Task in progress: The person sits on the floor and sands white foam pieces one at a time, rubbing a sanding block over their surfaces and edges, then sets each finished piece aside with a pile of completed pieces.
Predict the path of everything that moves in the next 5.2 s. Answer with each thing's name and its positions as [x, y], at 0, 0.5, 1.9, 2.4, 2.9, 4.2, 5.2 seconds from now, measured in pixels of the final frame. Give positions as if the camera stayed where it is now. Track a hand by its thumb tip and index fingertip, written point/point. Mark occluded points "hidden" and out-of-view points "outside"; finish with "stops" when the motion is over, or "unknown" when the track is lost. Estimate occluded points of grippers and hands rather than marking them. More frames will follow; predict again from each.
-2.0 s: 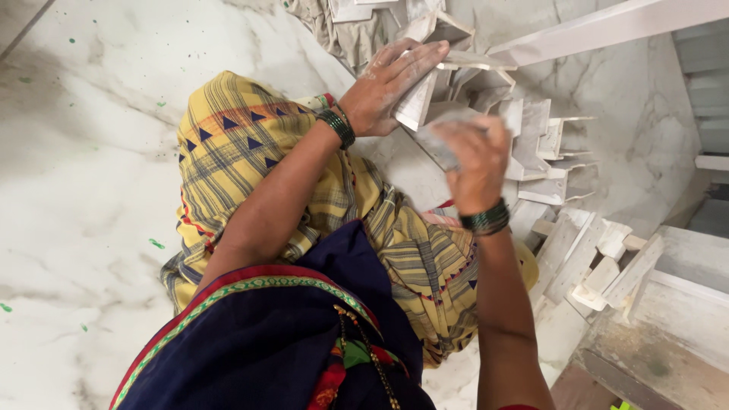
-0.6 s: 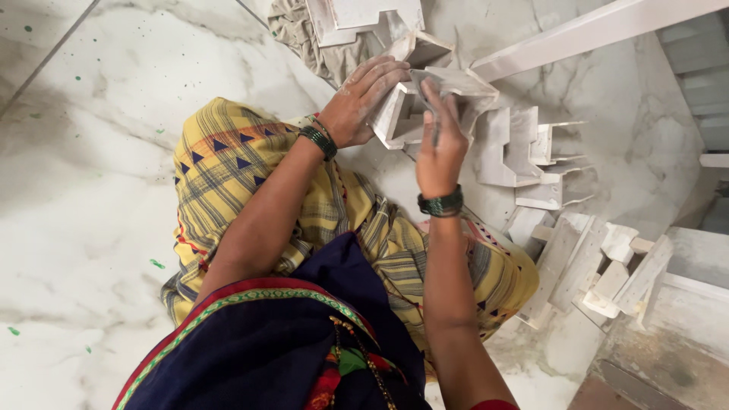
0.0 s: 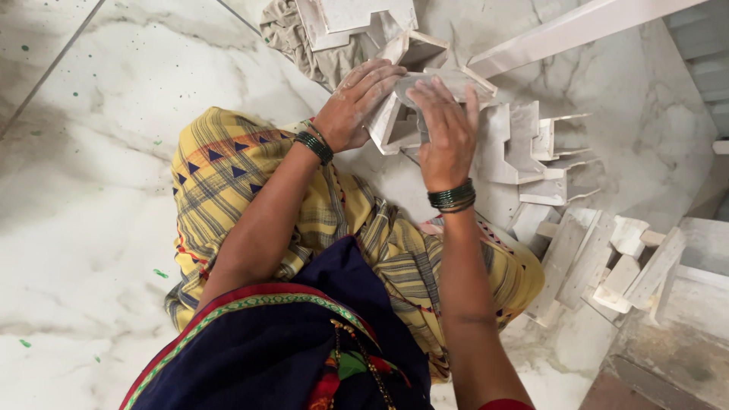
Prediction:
white foam channel piece with notched sides: [426, 108] [427, 110] [425, 104] [421, 102] [420, 95] [413, 58] [395, 48]
grey sanding pad: [419, 93] [476, 112] [441, 87] [433, 83] [447, 86] [522, 94] [428, 145]
left hand: [377, 116]/[403, 78] [381, 114]/[406, 81] [385, 124]/[401, 69] [384, 127]/[397, 62] [387, 135]/[391, 58] [353, 87]/[392, 77] [326, 67]/[374, 55]
right hand: [440, 121]/[421, 94] [476, 126]/[466, 90] [441, 97]/[452, 75] [436, 102]/[440, 86] [443, 98]/[456, 76] [517, 126]/[504, 87] [422, 160]/[404, 134]

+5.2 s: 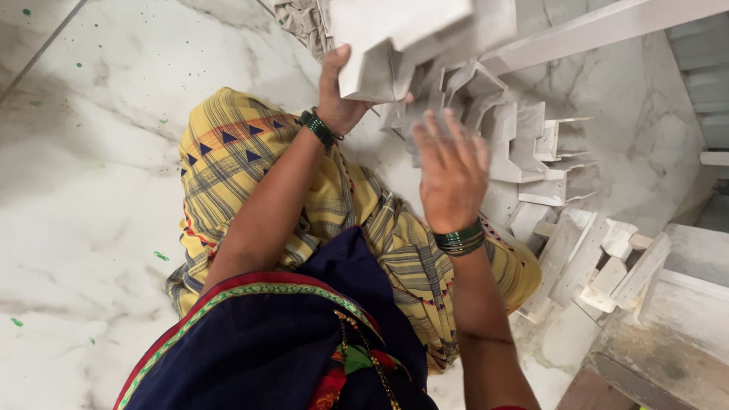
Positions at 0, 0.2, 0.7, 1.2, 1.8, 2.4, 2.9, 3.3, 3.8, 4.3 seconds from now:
white foam channel piece with notched sides: [412, 40] [405, 42] [434, 70] [420, 56] [406, 63] [444, 96] [440, 90] [432, 88] [433, 85] [428, 79]
grey sanding pad: [442, 139] [406, 106] [398, 102] [392, 98] [383, 121] [385, 118] [388, 115] [390, 112] [391, 111] [378, 127]
left hand: [343, 54]/[389, 45] [337, 55]/[383, 47] [357, 63]/[395, 67] [346, 56]/[384, 55] [337, 55]/[388, 35] [369, 74]/[402, 75] [370, 75]/[403, 79] [367, 75]/[401, 67] stops
right hand: [434, 154]/[418, 127] [404, 137]/[395, 106] [376, 108]/[379, 89] [372, 129]/[369, 99] [382, 157]/[380, 115] [396, 83]/[406, 59] [405, 92]/[423, 57] [392, 110]/[408, 69] [393, 110]/[411, 69] [379, 131]/[395, 90]

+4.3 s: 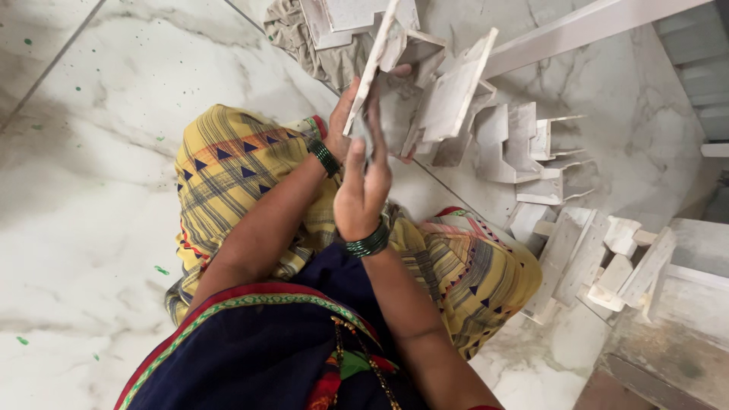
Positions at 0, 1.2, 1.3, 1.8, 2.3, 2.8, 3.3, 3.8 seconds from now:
white foam channel piece with notched sides: [416, 85] [412, 54] [406, 52] [428, 65] [434, 67] [445, 114] [442, 164] [452, 147]
grey sanding pad: [364, 134] [419, 121] [398, 123] [461, 129] [409, 149] [450, 149] [445, 174] [517, 167]
left hand: [355, 81]/[393, 73] [347, 80]/[383, 77] [348, 79]/[373, 72] [384, 107]/[359, 53] [395, 118]/[366, 55] [403, 158]/[410, 120] [393, 182]/[418, 195] [413, 185]/[432, 180]
right hand: [365, 138]/[379, 98] [425, 131]/[428, 115] [413, 133]/[411, 116] [467, 133]/[480, 122] [415, 156]/[419, 119] [456, 172]/[438, 142] [453, 203]/[440, 179] [518, 188]/[516, 162]

